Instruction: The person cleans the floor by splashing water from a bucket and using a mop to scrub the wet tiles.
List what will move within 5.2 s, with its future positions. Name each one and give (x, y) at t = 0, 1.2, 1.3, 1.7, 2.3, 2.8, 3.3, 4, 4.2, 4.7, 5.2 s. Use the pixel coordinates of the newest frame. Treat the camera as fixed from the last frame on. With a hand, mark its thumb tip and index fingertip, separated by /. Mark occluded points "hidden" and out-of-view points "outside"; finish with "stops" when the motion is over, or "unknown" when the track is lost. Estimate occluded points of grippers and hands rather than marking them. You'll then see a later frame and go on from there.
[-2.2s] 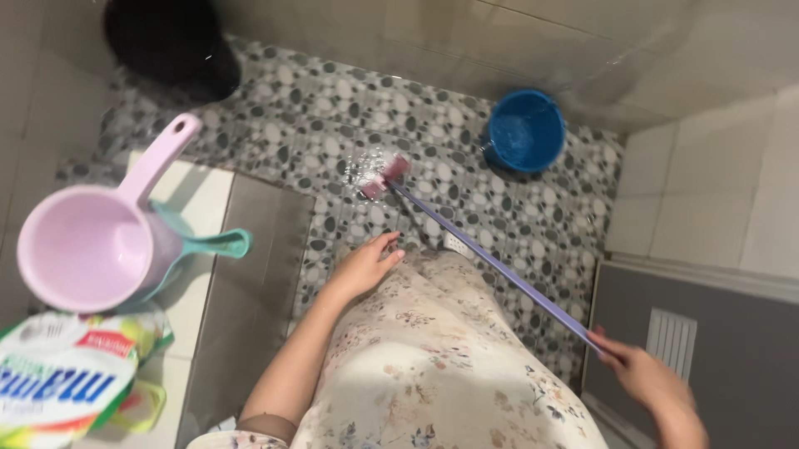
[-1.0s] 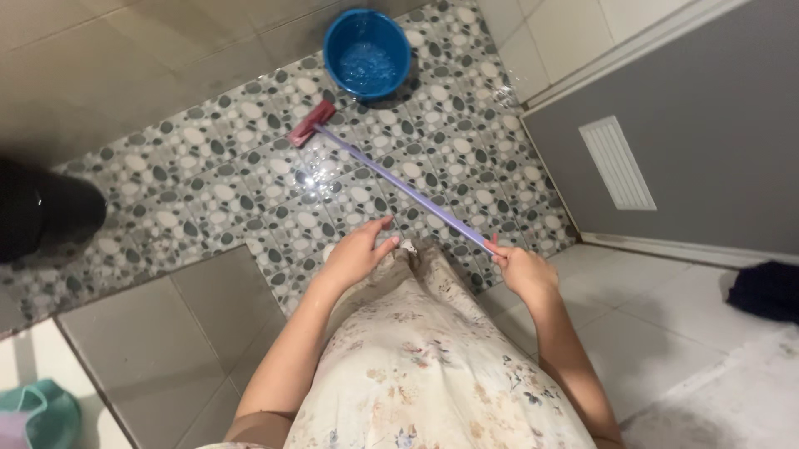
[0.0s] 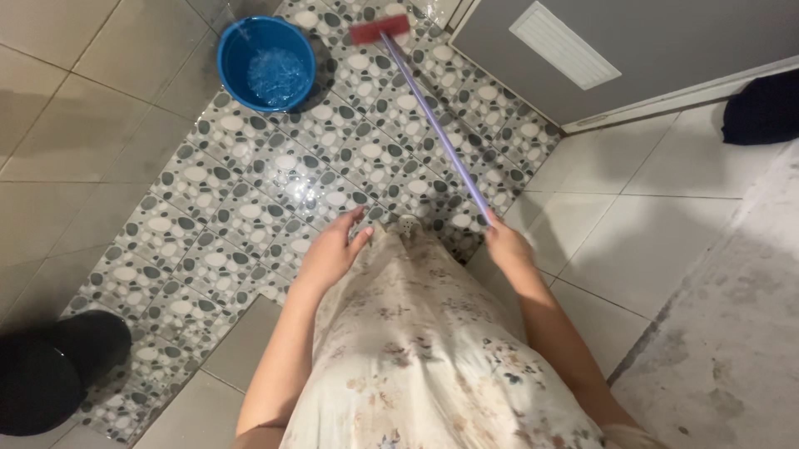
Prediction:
red floor scrub brush with long purple handle: (438, 130) (436, 80) (417, 62) (501, 122) (416, 102) (409, 128) (403, 284) (407, 310) (420, 283) (418, 322) (487, 248)
left hand: (371, 231)/(360, 207) (401, 243)/(384, 225) (416, 235)/(399, 216) (416, 199)/(405, 179) (378, 100)/(383, 89) (351, 116)/(359, 107) (323, 198)/(330, 188) (338, 240)/(347, 228) (340, 242)/(349, 230) (356, 247)/(367, 237) (372, 254)/(383, 242)
right hand: (493, 231)/(490, 210) (519, 140)/(503, 125) (497, 126)/(482, 110) (587, 184)/(574, 168) (459, 206)/(457, 190) (417, 240)/(422, 217) (408, 401)/(414, 381) (395, 432)/(405, 406) (408, 396)/(418, 371) (386, 445)/(400, 425) (449, 342)/(459, 330)

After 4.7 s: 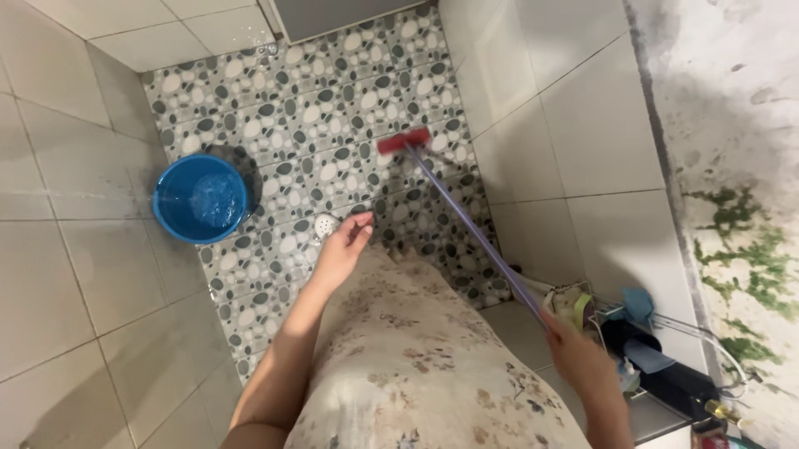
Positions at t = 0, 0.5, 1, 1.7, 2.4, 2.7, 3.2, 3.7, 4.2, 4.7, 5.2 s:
red floor scrub brush with long purple handle: (474, 231) (462, 130) (500, 212) (524, 193) (454, 123) (413, 118) (257, 106) (274, 87) (311, 63) (307, 229) (364, 238)
left hand: (370, 229)/(370, 215) (383, 220)/(383, 205) (397, 229)/(398, 216) (409, 237)/(410, 224) (386, 225)/(387, 212) (350, 201)/(352, 189) (250, 153)/(250, 144) (234, 178)/(227, 176) (333, 186)/(323, 192) (355, 242)/(343, 248) (393, 280)/(384, 283)
right hand: (547, 330)/(543, 308) (512, 220)/(511, 204) (554, 310)/(550, 290) (586, 265)/(581, 250) (495, 210)/(490, 178) (480, 213)/(462, 173) (367, 148)/(338, 127) (366, 54)/(329, 53) (342, 31)/(315, 48) (360, 135)/(337, 149) (391, 115)/(363, 138)

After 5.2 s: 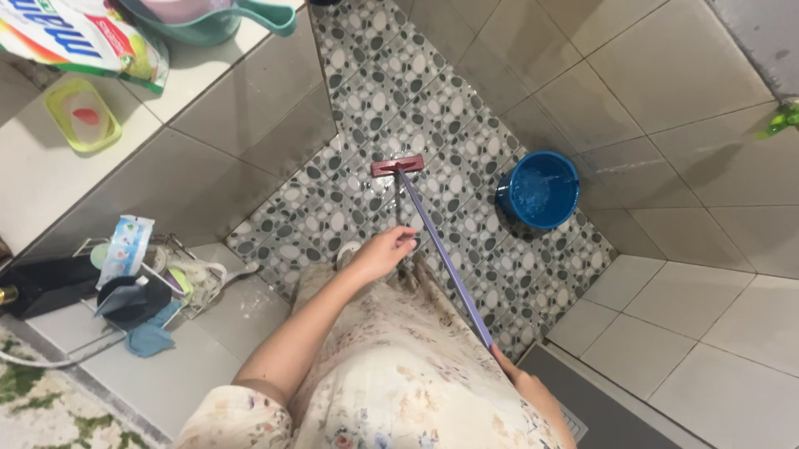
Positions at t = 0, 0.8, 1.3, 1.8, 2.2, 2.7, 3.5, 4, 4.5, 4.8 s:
red floor scrub brush with long purple handle: (446, 259) (405, 207) (426, 248) (425, 208) (488, 237) (515, 195) (479, 120) (435, 77) (395, 69) (422, 90)
left hand: (415, 245)/(415, 234) (391, 235)/(393, 225) (384, 219)/(387, 211) (396, 213)/(401, 203) (374, 199)/(378, 190) (431, 146)/(429, 134) (433, 156)/(424, 148) (433, 148)/(424, 139) (414, 163)/(404, 155) (422, 164)/(413, 156)
right hand: (492, 376)/(497, 342) (450, 306)/(447, 282) (471, 374)/(471, 340) (447, 324)/(452, 299) (520, 346)/(524, 329) (571, 275)/(565, 255) (553, 181)/(539, 160) (502, 141)/(488, 121) (470, 125)/(456, 108) (506, 141)/(487, 123)

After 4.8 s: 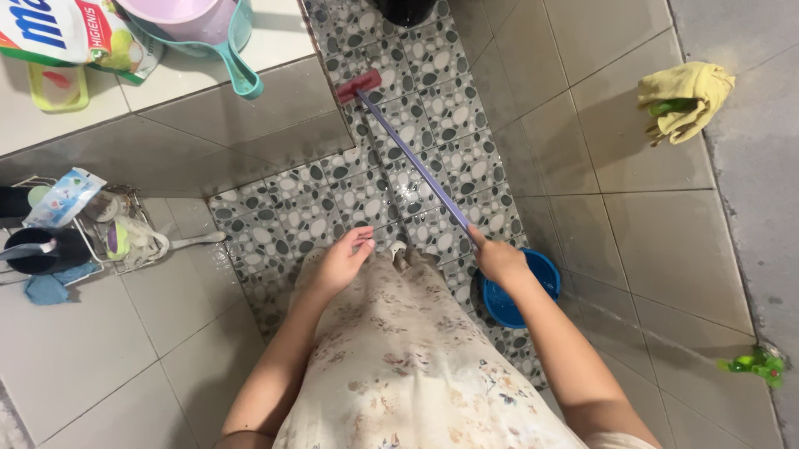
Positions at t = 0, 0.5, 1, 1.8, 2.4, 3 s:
red floor scrub brush with long purple handle: (418, 165) (469, 221) (448, 153) (446, 264) outside outside
left hand: (374, 242)/(373, 228) (369, 240)/(370, 226) (384, 237)/(387, 222) (349, 270)/(361, 259) (378, 329)/(390, 321) (474, 409)/(479, 391)
right hand: (475, 250)/(466, 223) (524, 315)/(520, 288) (480, 254)/(479, 234) (418, 368)/(431, 354) outside outside

